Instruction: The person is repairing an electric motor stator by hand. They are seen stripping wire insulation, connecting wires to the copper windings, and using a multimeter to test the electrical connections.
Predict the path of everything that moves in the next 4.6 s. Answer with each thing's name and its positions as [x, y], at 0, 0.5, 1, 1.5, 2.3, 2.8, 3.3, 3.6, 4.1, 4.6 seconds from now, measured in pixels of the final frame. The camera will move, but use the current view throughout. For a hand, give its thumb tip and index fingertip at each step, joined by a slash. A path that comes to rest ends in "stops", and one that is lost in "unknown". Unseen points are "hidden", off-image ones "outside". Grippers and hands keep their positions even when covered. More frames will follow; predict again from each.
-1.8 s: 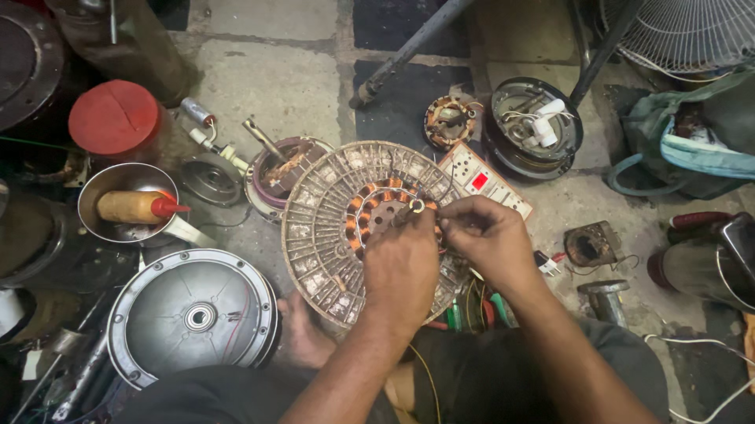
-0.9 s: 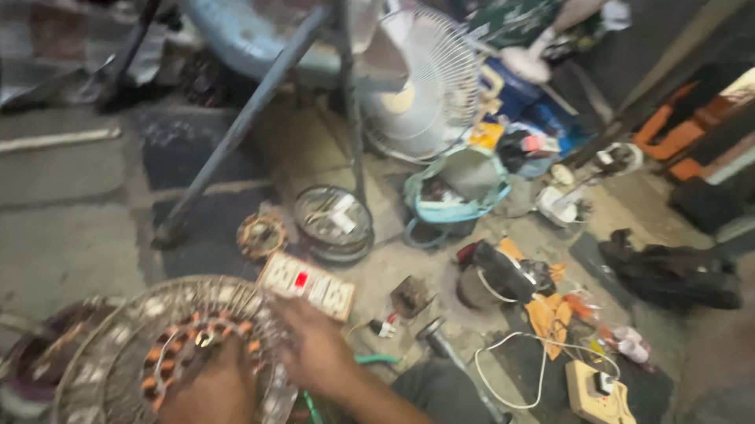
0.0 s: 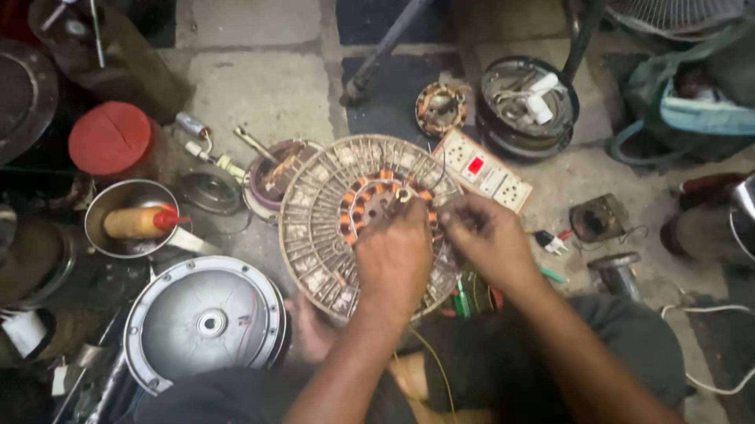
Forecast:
right hand: [444, 221]/[443, 215] [444, 206]/[442, 202] [454, 200]/[445, 205] [444, 218]/[445, 202] [453, 220]/[455, 207] [452, 222]/[449, 197] [457, 197]/[454, 206] [450, 214]/[448, 193] [452, 198]/[446, 211] [446, 198]/[449, 210]

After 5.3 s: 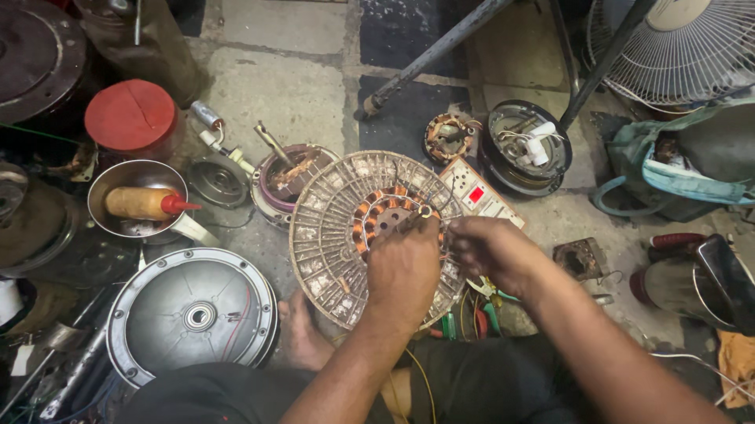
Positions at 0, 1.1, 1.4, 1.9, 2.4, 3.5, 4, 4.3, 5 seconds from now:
yellow test lead wires: [426, 382] [426, 382] [426, 382] [411, 389] [421, 401] [420, 402] [332, 337] [316, 331] [347, 341]
black electrical plug: [538, 276] [538, 276] [538, 276] [538, 276] [538, 276] [538, 276] [551, 254] [560, 240] [521, 222]
left hand: [425, 238]/[429, 235] [428, 238]/[431, 235] [429, 240]/[434, 237] [343, 296]/[335, 281] [383, 365]/[398, 364] [376, 414]/[393, 406] [319, 365]/[321, 343] [314, 355]/[309, 334] [335, 371]/[337, 352]
right hand: [455, 225]/[456, 232] [462, 237]/[461, 224] [482, 228]/[471, 241] outside/[421, 384] outside/[429, 395] [440, 416]/[417, 400] [529, 278]/[531, 262] [552, 244]/[557, 230] [509, 224]/[515, 214]

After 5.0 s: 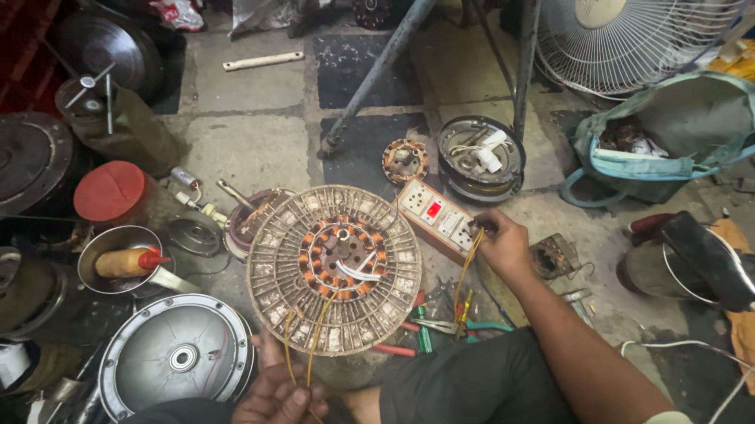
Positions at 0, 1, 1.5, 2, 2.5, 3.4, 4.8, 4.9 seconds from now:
yellow test lead wires: [302, 360] outside [360, 369] [368, 379] [369, 385] stops
left hand: [304, 391]/[305, 372] [311, 342]/[300, 331] [275, 237]/[274, 224] [289, 240]/[286, 228] [293, 246]/[291, 234] [290, 247]/[288, 234] stops
right hand: [473, 230]/[477, 220] [461, 301]/[442, 298] [461, 291]/[446, 279] [445, 304]/[430, 291] stops

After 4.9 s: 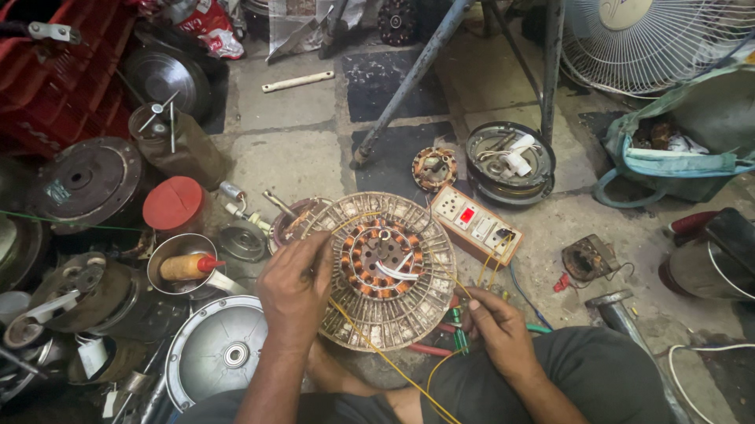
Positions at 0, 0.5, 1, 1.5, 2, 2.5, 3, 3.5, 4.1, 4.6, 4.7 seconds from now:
yellow test lead wires: [407, 378] [407, 380] [420, 415] [427, 416] [426, 413] [424, 413] [409, 392] [406, 387] [408, 388] [429, 389] [420, 391]
left hand: [329, 246]/[325, 234] [328, 247]/[324, 233] [388, 325]/[389, 307] [403, 326]/[405, 315] [402, 324]/[404, 312] [402, 323]/[402, 313] [343, 285]/[334, 278] [336, 256]/[332, 242] [330, 267]/[320, 256] [332, 295]/[340, 283] [340, 307]/[346, 292]
right hand: [471, 306]/[459, 293] [471, 306]/[457, 295] [469, 304]/[455, 292] [470, 304]/[457, 293] [471, 303]/[457, 291] [470, 304]/[457, 291] [469, 302]/[456, 291] [469, 302]/[455, 291] [481, 301]/[471, 288] [476, 352]/[469, 343] [472, 355]/[465, 346]

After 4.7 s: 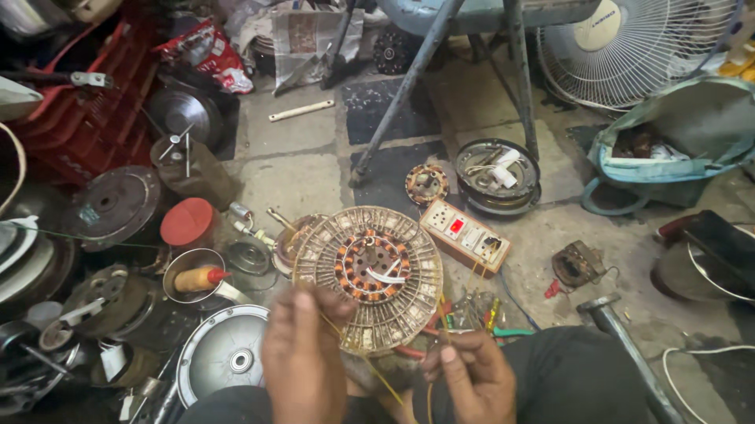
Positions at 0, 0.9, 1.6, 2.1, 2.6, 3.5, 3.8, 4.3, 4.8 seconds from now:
yellow test lead wires: [387, 384] [375, 405] [414, 330] stops
black electrical plug: [492, 244] [491, 248] [509, 260] stops
left hand: [316, 308]/[323, 296] [354, 386]/[354, 380] [386, 294]/[385, 288] [386, 280]/[380, 273] [384, 286]/[383, 267] [383, 285]/[387, 268] [386, 288]/[389, 271] [385, 289]/[388, 262] [389, 290]/[390, 263]
right hand: [441, 354]/[436, 346] [487, 255]/[490, 243] [447, 264]/[445, 251] [403, 268]/[402, 260] [402, 274]/[400, 264] [399, 274]/[393, 260] [407, 275]/[410, 271] [410, 270]/[412, 256] [408, 269]/[407, 272]

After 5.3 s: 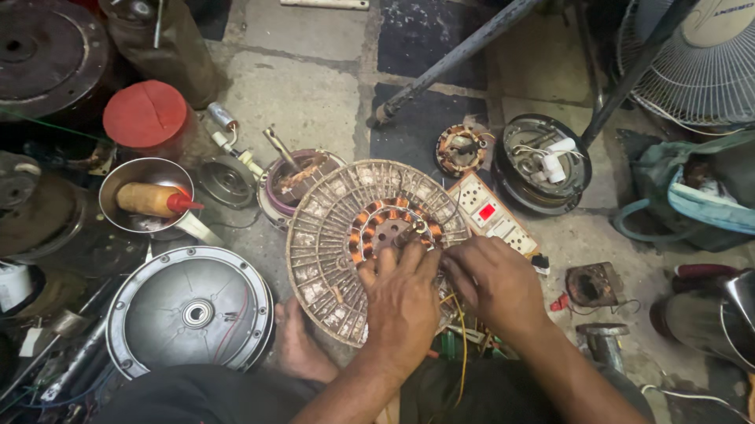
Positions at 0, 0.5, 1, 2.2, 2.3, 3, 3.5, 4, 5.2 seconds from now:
left hand: [429, 281]/[435, 251] [432, 284]/[438, 250] [435, 282]/[436, 256] [436, 283]/[439, 252] [437, 282]/[439, 252] [434, 285]/[440, 251] [433, 281]/[436, 253] [422, 277]/[428, 250] [416, 282]/[416, 256]
right hand: [449, 268]/[452, 256] [456, 261]/[458, 254] [450, 258]/[450, 265] [461, 268]/[461, 248] [453, 273]/[454, 253] [460, 253]/[455, 254] [447, 264]/[449, 252] [442, 260]/[428, 243] [435, 254]/[431, 243]

